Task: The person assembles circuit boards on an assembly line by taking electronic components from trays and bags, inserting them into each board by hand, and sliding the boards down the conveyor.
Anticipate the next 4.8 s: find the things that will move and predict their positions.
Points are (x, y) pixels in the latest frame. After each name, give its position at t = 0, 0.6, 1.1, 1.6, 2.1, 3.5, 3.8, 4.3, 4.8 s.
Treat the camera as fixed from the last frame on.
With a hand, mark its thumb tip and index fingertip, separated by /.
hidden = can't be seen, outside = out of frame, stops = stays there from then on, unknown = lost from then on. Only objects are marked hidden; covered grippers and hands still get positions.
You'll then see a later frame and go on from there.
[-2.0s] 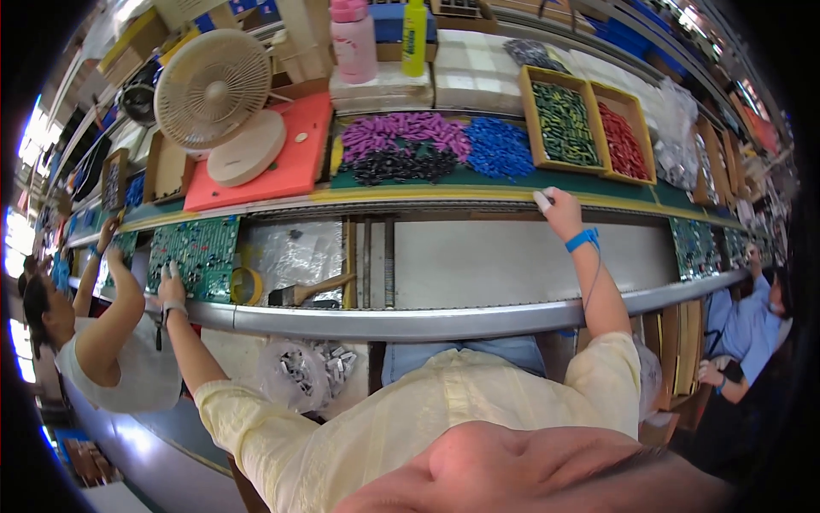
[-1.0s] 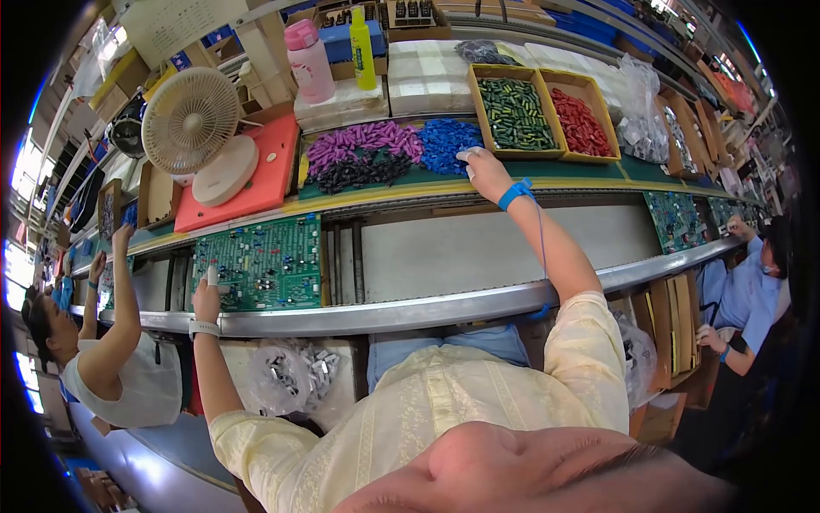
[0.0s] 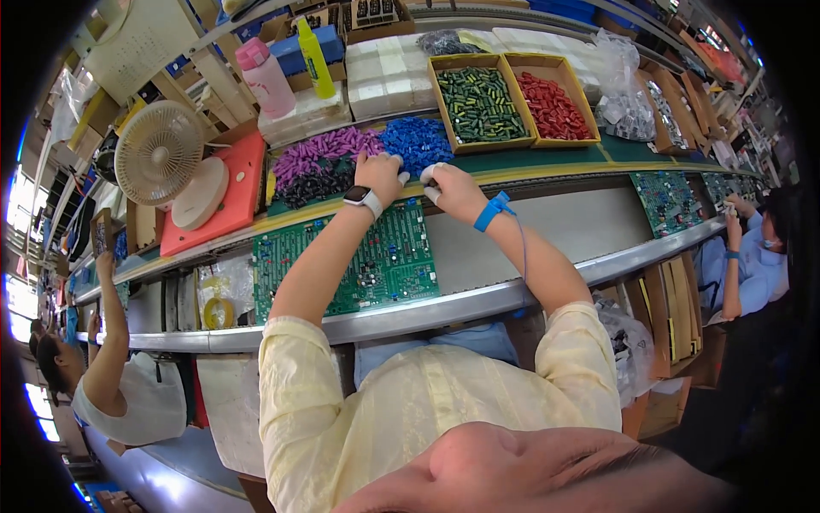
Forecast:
small blue capacitor: (425, 183) (395, 233) (389, 226) hidden hidden hidden hidden hidden hidden
small blue capacitor: (401, 169) (381, 176) (377, 218) (384, 236) (384, 238) hidden hidden hidden hidden
small blue capacitor: hidden hidden hidden hidden (417, 165) (391, 233) (392, 231) (392, 233) hidden
purple capacitor: hidden hidden hidden hidden hidden (333, 140) (335, 155) (342, 265) (353, 290)
left hand: (403, 176)/(398, 169) (389, 181)/(379, 177) (376, 221)/(375, 208) (387, 239)/(386, 235) (388, 244)/(386, 240) (329, 146)/(331, 142) (332, 159)/(335, 147) (344, 270)/(345, 257) (351, 294)/(354, 284)
right hand: (428, 190)/(428, 183) (401, 238)/(394, 234) (404, 226)/(396, 221) (420, 173)/(419, 169) (422, 168)/(417, 164) (398, 234)/(392, 233) (397, 233)/(392, 233) (398, 232)/(394, 232) (508, 114)/(503, 106)

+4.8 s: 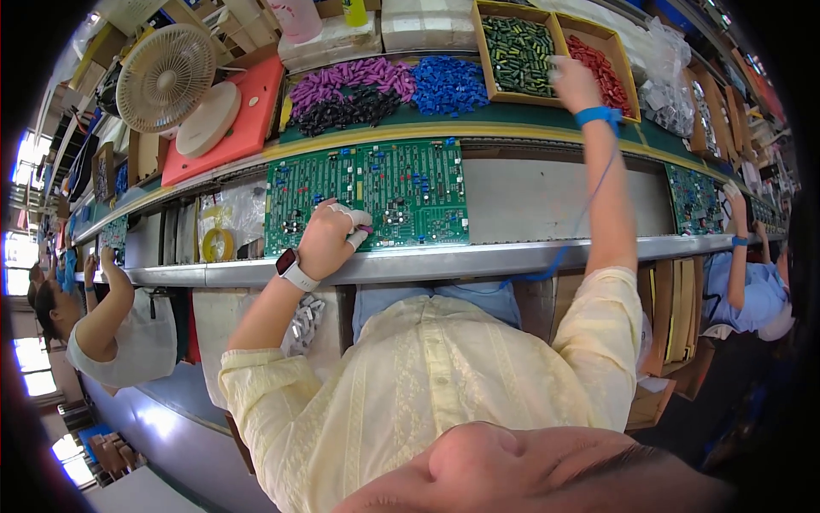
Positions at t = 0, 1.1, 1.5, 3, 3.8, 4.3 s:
purple capacitor: (365, 228) (374, 243) (384, 243) stops
red capacitor: hidden (556, 109) (462, 226) (471, 226) stops
dark green capacitor: hidden hidden hidden (538, 75) (439, 167) (398, 198)
dark green capacitor: hidden hidden hidden hidden (450, 159) (429, 179)
left hand: (363, 233)/(367, 222) (372, 248)/(378, 241) (414, 176)/(417, 155) (408, 177)/(411, 159) (435, 164)/(442, 152) (389, 199)/(392, 190)
right hand: (553, 75)/(548, 66) (554, 120)/(549, 105) (476, 234)/(468, 221) (539, 85)/(539, 76) (451, 164)/(446, 150) (433, 184)/(428, 177)

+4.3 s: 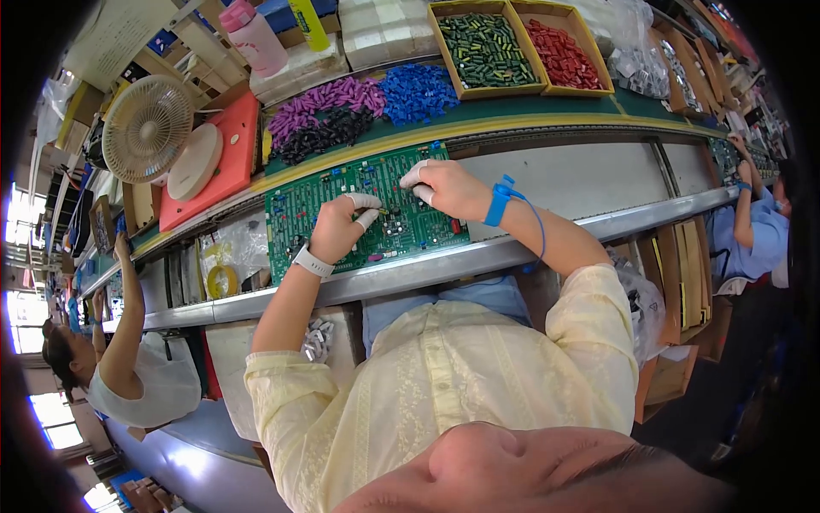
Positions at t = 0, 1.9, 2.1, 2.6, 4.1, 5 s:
silver metal component: hidden hidden hidden hidden (311, 263) (376, 243)
left hand: (375, 214)/(376, 204) (273, 344)/(270, 343) (290, 336)/(288, 333) (284, 345)/(279, 330) (311, 263)/(312, 252) (378, 250)/(380, 241)
right hand: (415, 192)/(408, 185) (427, 202)/(421, 193) (515, 222)/(506, 208) (636, 317)/(639, 308) (618, 306)/(622, 309) (618, 239)/(605, 231)

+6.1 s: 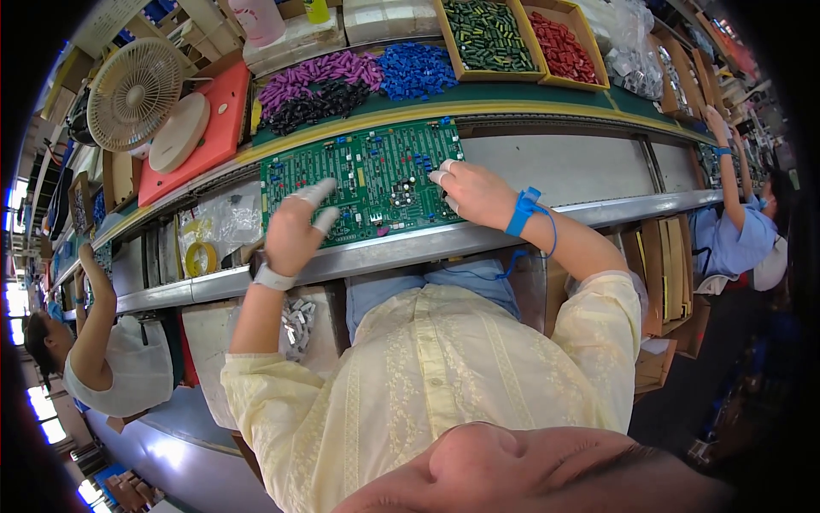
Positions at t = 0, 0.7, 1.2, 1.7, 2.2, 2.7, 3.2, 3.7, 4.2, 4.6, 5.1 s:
green circuit board: (361, 180) (366, 185) (415, 176) stops
small blue capacitor: hidden hidden (427, 94) (391, 149) (378, 163) (383, 161) hidden hidden hidden hidden hidden
small blue capacitor: hidden hidden hidden (392, 84) (351, 131) (354, 148) (363, 161) (368, 165) (374, 162) hidden hidden
small blue capacitor: hidden hidden hidden hidden hidden hidden hidden (411, 88) (399, 100) (384, 140) (375, 150)
left hand: (333, 212)/(330, 184) (272, 212)/(254, 198) (348, 147)/(338, 138) (389, 99)/(391, 95) (351, 135)/(357, 126) (357, 153)/(357, 145) (364, 166)/(367, 161) (369, 168)/(370, 167) (374, 167)/(374, 159) (316, 86)/(319, 80) (321, 69)/(320, 68)
right hand: (449, 190)/(438, 178) (452, 197)/(443, 179) (425, 101)/(431, 96) (396, 155)/(396, 146) (385, 166)/(378, 162) (387, 166)/(384, 161) (402, 105)/(403, 101) (413, 92)/(413, 90) (399, 104)/(401, 100) (386, 144)/(381, 141) (380, 156)/(374, 149)

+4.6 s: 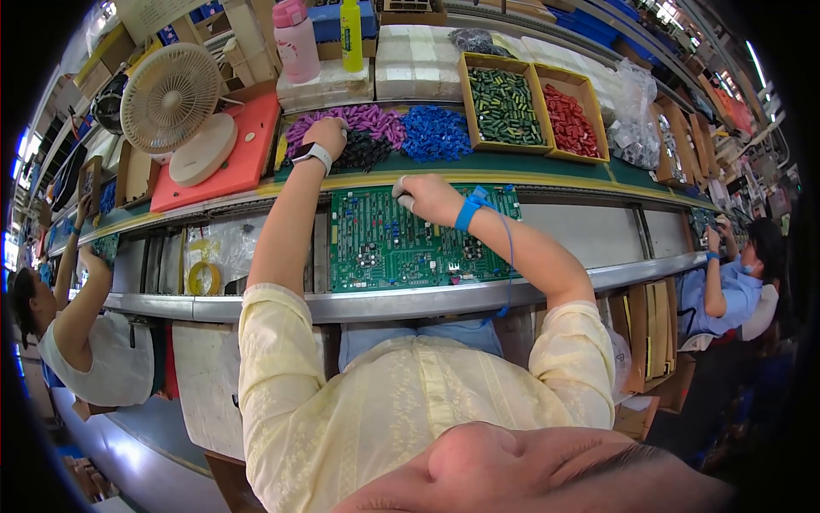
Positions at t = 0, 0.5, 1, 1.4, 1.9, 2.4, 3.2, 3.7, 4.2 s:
small blue capacitor: (400, 196) (390, 204) (389, 214) (390, 216) hidden hidden hidden hidden hidden
purple capacitor: hidden hidden hidden hidden (352, 111) (347, 220) (348, 281) (355, 283) (360, 281)
red capacitor: hidden hidden hidden hidden hidden (562, 129) (449, 240) (438, 270) (439, 267)
left hand: (342, 132)/(345, 127) (349, 116)/(347, 114) (352, 114)/(348, 115) (353, 115)/(352, 115) (354, 113)/(347, 108) (345, 225)/(350, 216) (344, 283)/(350, 278) (350, 286)/(355, 281) (370, 228)/(375, 197)
right hand: (402, 201)/(397, 196) (394, 210)/(389, 204) (393, 219)/(388, 215) (397, 221)/(389, 216) (557, 127)/(561, 124) (557, 134)/(558, 126) (459, 248)/(448, 235) (447, 276)/(438, 263) (448, 271)/(440, 260)

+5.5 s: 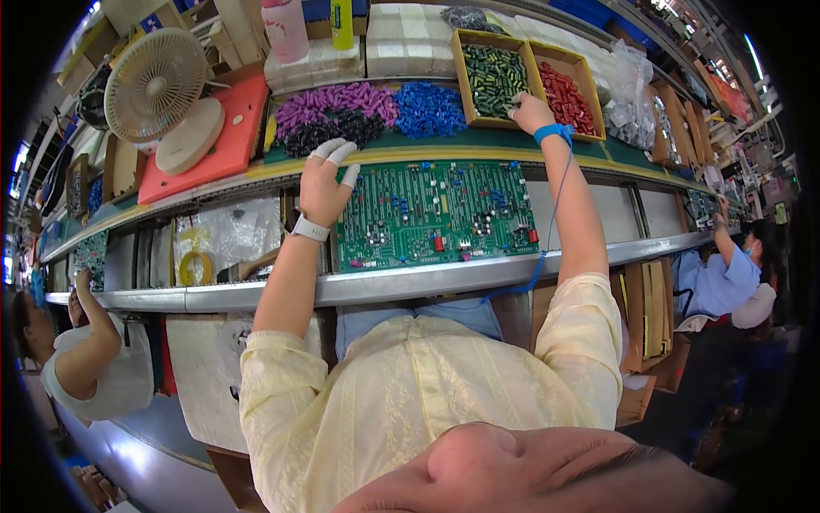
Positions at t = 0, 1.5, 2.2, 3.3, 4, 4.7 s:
dark green capacitor: (514, 106) (374, 225) (383, 227) hidden hidden hidden
left hand: (354, 166)/(353, 145) (369, 227)/(371, 218) (374, 233)/(383, 228) (234, 351)/(228, 347) (259, 343)/(256, 338) (241, 347)/(239, 345)
right hand: (512, 109)/(516, 99) (405, 215)/(403, 203) (396, 224)/(398, 217) (406, 214)/(398, 210) (425, 221)/(413, 205) (539, 370)/(541, 368)

